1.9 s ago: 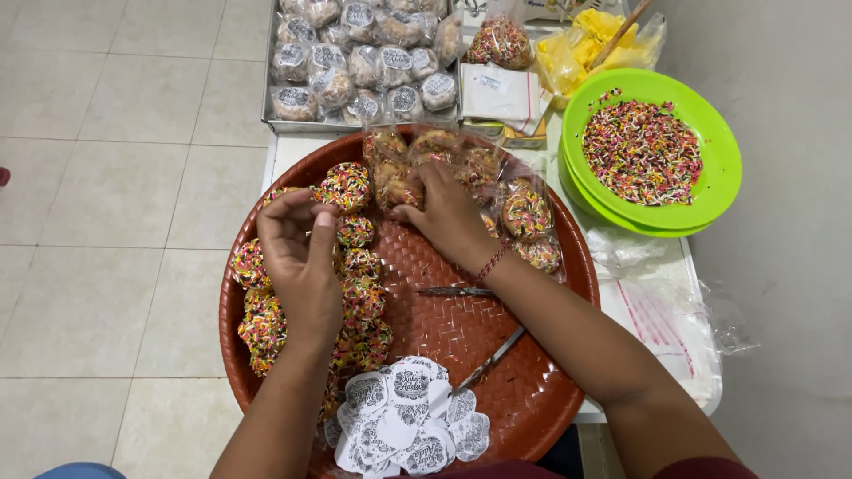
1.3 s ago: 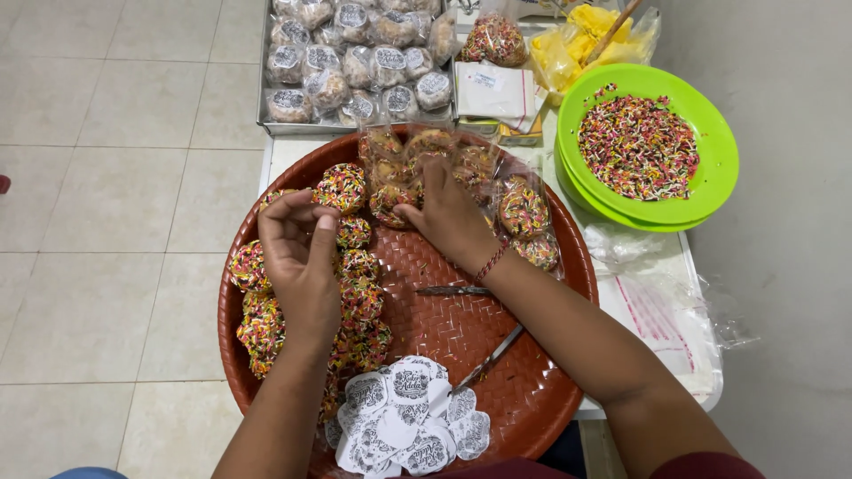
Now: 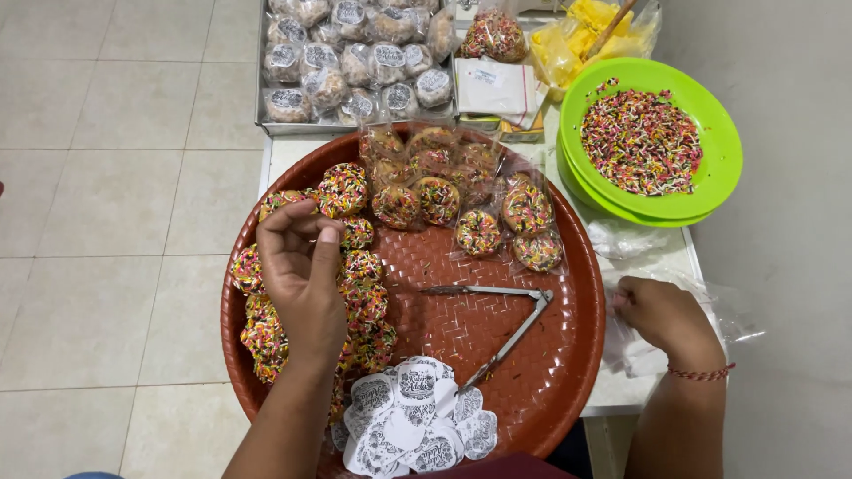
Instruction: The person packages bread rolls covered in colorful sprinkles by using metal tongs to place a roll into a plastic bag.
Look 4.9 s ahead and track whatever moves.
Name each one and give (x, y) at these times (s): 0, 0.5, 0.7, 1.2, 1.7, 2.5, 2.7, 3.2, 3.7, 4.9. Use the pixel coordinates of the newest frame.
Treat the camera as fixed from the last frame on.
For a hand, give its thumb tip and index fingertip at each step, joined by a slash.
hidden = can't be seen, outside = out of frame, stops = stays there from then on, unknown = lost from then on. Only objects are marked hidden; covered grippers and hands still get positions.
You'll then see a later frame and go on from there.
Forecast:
clear plastic bag: (639, 326) (637, 315) (633, 297) (442, 272) (453, 274) (451, 272) (451, 274) (447, 275) (438, 271) (440, 274)
left hand: (327, 231)/(308, 209) (336, 232)/(317, 210) (352, 234)/(335, 213) (437, 267)/(410, 235) (428, 262)/(435, 241) (443, 272)/(440, 243) (440, 273)/(445, 265) (425, 261)/(422, 256) (414, 250)/(408, 243) (429, 265)/(421, 252)
right hand: (625, 304)/(635, 317) (656, 312)/(667, 329) (646, 299)/(656, 307) (464, 271)/(467, 265) (471, 235)/(476, 210) (461, 246)/(457, 244) (459, 247)/(455, 246) (472, 242)/(470, 229) (452, 276)/(443, 260) (441, 265)/(438, 248)

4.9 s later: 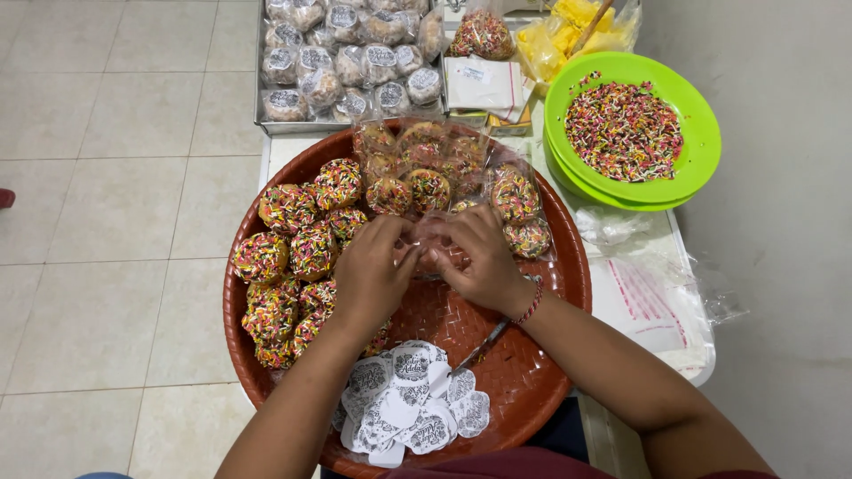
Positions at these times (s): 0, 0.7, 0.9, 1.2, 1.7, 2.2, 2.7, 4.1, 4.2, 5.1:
left hand: (420, 252)/(412, 239) (421, 252)/(413, 241) (423, 252)/(415, 243) (424, 252)/(420, 241) (427, 257)/(423, 237) (427, 260)/(421, 235) (429, 257)/(432, 231) (442, 270)/(445, 238) (444, 272)/(446, 238) (403, 252)/(364, 177)
right hand: (432, 251)/(429, 234) (433, 253)/(435, 237) (433, 252)/(433, 242) (432, 255)/(429, 246) (432, 263)/(428, 253) (431, 265)/(426, 249) (430, 268)/(422, 241) (421, 270)/(425, 268) (428, 273)/(433, 272) (422, 290)/(420, 249)

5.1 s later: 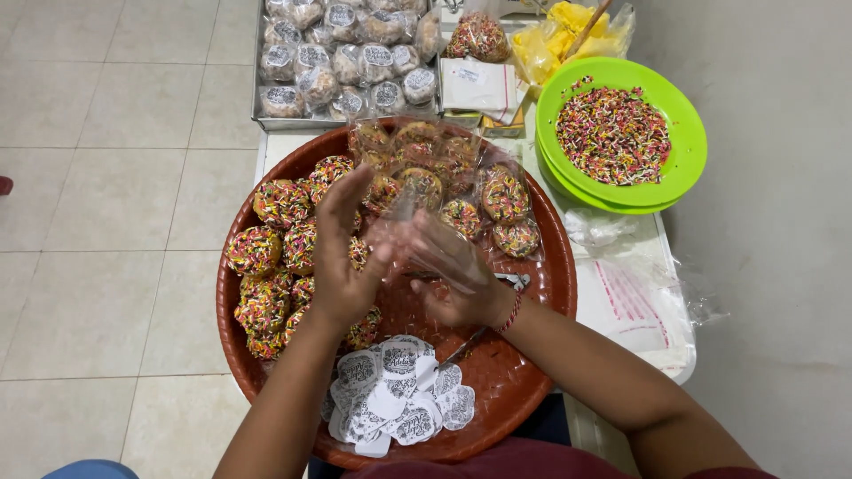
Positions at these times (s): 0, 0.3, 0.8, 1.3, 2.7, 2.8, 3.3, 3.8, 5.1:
metal tongs: (469, 343) (469, 343) (469, 343) (472, 300) (420, 272) (419, 272) (415, 270) (414, 270) (493, 273)
clear plastic bag: (415, 243) (421, 251) (366, 239) (306, 244) (293, 249) stops
sprinkle-covered bread roll: hidden (348, 281) (348, 281) (348, 281) (348, 281) (348, 281) (350, 276) (351, 277) (425, 270)
left hand: (392, 248)/(356, 175) (447, 253)/(379, 177) (322, 214)/(313, 195) (261, 226)/(259, 198) (231, 238)/(245, 208) (227, 239)/(241, 209) (227, 241)/(247, 210) (226, 240)/(246, 209) (233, 235)/(254, 209)
right hand: (412, 286)/(410, 246) (402, 297)/(395, 257) (447, 225)/(438, 204) (498, 329)/(463, 273) (429, 301)/(411, 245) (429, 303)/(411, 248) (425, 298)/(410, 250) (423, 295)/(408, 253) (515, 293)/(505, 273)

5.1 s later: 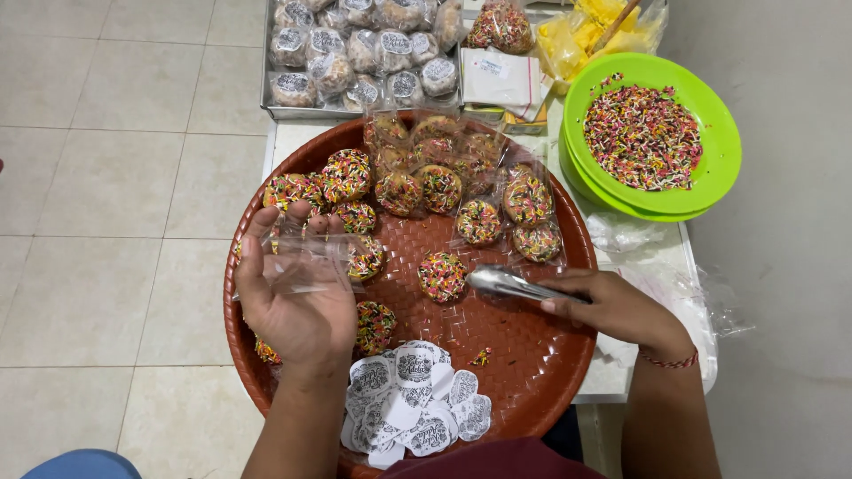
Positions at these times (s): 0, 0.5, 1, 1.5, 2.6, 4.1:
metal tongs: (522, 287) (503, 281) (492, 281) (486, 272) (494, 258) (496, 242)
clear plastic bag: (309, 263) (308, 262) (312, 260) (349, 233) (369, 237) (385, 209)
sprinkle-covered bread roll: (442, 277) (440, 276) (432, 279) (417, 278) (424, 258) (429, 226)
left hand: (247, 243)/(268, 214) (246, 243)/(267, 213) (253, 242)/(270, 208) (298, 214)/(300, 196) (370, 224)/(353, 181) (400, 221)/(358, 169)
right hand: (538, 305)/(526, 282) (527, 291)/(527, 304) (515, 290)/(516, 299) (516, 276)/(502, 278) (522, 269)/(503, 267) (522, 254)/(503, 251)

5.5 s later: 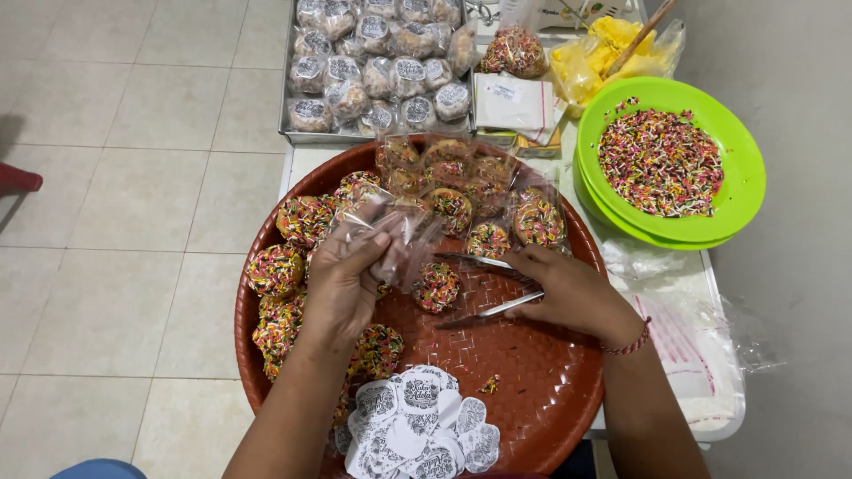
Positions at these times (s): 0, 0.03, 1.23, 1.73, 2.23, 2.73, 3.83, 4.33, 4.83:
metal tongs: (498, 287) (498, 287) (505, 247) (490, 263) (510, 280) (494, 286) (508, 263) stops
clear plastic bag: (389, 239) (389, 239) (471, 239) (446, 256) (364, 219) (363, 222) (396, 235) stops
sprinkle-covered bread roll: (435, 286) (435, 286) (435, 286) (435, 286) (435, 286) (432, 285) (441, 248) stops
left hand: (382, 236)/(375, 206) (382, 236)/(376, 206) (443, 271)/(457, 234) (460, 283)/(379, 200) (320, 214)/(319, 191) (313, 211)/(342, 193) (378, 233)/(357, 189) (384, 235)/(361, 189) (390, 238)/(365, 187)
right hand: (509, 316)/(500, 259) (508, 317)/(500, 258) (510, 272)/(520, 229) (505, 290)/(507, 247) (526, 311)/(519, 249) (510, 309)/(503, 265) (525, 291)/(525, 242) stops

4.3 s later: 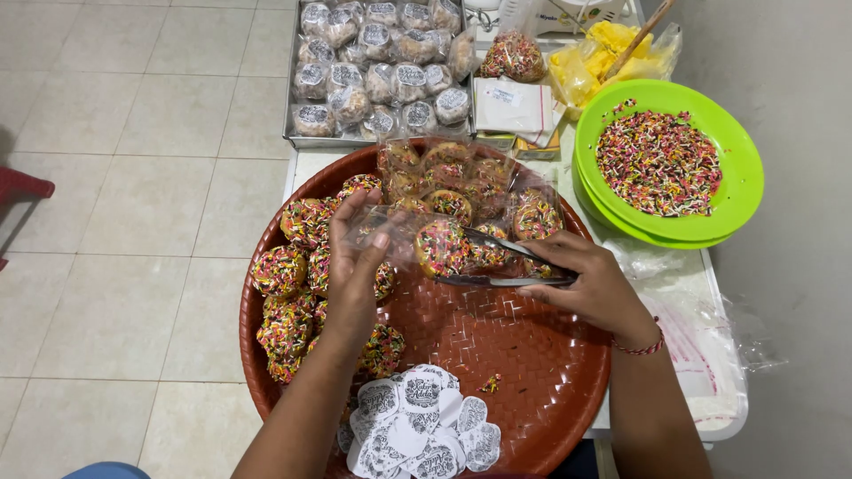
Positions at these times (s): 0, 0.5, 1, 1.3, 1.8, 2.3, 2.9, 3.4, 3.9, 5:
sprinkle-covered bread roll: (442, 249) (442, 247) (443, 242) (442, 240) (439, 242) (436, 237) (434, 239) (433, 239) (424, 240) (417, 231)
left hand: (384, 237)/(362, 192) (390, 240)/(366, 190) (382, 242)/(373, 195) (392, 246)/(373, 194) (396, 247)/(379, 187) (402, 243)/(377, 200) (423, 241)/(389, 213) (426, 245)/(393, 218) (427, 238)/(387, 214) (414, 234)/(385, 212)
right hand: (525, 291)/(523, 241) (523, 290)/(521, 240) (525, 288)/(522, 240) (523, 288)/(520, 242) (519, 288)/(519, 239) (511, 283)/(515, 235) (505, 280)/(509, 236) (505, 279)/(509, 233) (503, 281)/(508, 234) (521, 275)/(514, 246)

